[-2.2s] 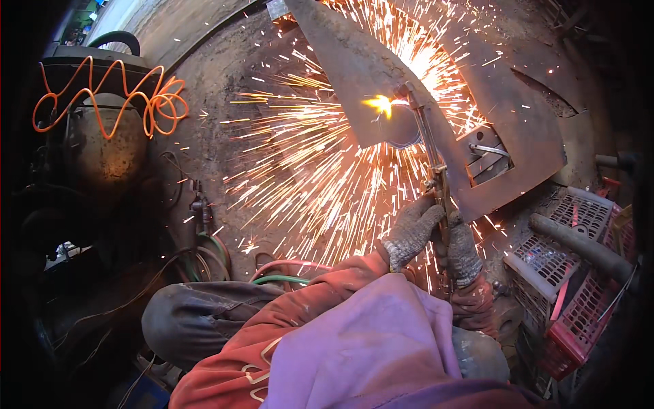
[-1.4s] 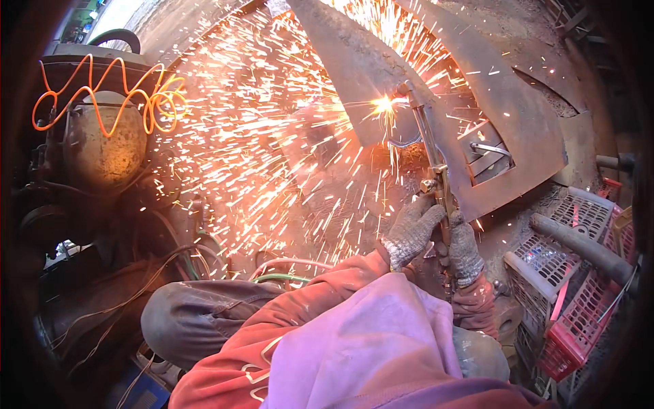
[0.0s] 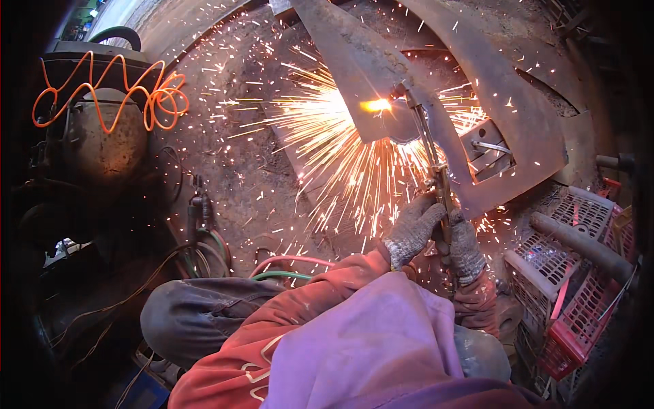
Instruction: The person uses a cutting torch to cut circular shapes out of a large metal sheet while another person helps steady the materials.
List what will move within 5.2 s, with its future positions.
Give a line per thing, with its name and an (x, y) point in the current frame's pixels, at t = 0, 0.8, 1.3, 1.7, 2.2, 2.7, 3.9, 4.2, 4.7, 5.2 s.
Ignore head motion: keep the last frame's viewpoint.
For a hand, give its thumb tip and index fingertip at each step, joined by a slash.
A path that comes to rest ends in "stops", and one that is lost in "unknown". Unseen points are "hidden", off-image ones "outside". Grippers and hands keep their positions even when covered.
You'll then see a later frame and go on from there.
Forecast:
left hand: (443, 206)/(448, 205) (442, 208)/(447, 201) (442, 209)/(448, 208) (442, 210)/(447, 203) (441, 211)/(448, 209) (443, 213)/(448, 211) (440, 215)/(447, 210) stops
right hand: (457, 210)/(437, 231) (454, 210)/(435, 230) (455, 212)/(435, 229) (455, 213)/(436, 230) (454, 213)/(435, 230) (454, 215)/(436, 234) (453, 218)/(436, 238) (453, 218)/(433, 232) (447, 227)/(438, 231) (453, 222)/(436, 238)

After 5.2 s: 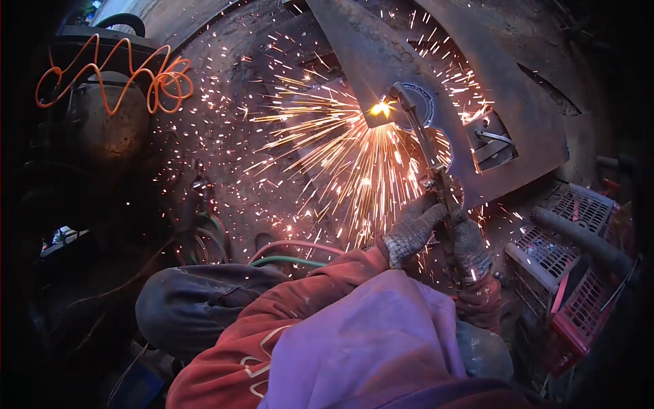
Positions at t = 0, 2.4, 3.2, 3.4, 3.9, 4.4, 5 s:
long brass cutting torch: (440, 177) (439, 184) (442, 188) (444, 189) (443, 190) (446, 192) (449, 217)
left hand: (446, 207)/(451, 204) (444, 216)/(450, 214) (449, 221)/(455, 218) (449, 222)/(454, 219) (450, 224)/(457, 217) (451, 226)/(458, 222) (460, 197)/(471, 198)
right hand: (457, 211)/(440, 227) (455, 226)/(445, 235) (454, 229)/(442, 240) (453, 234)/(445, 237) (460, 227)/(444, 246) (461, 227)/(445, 242) (507, 254)/(495, 250)

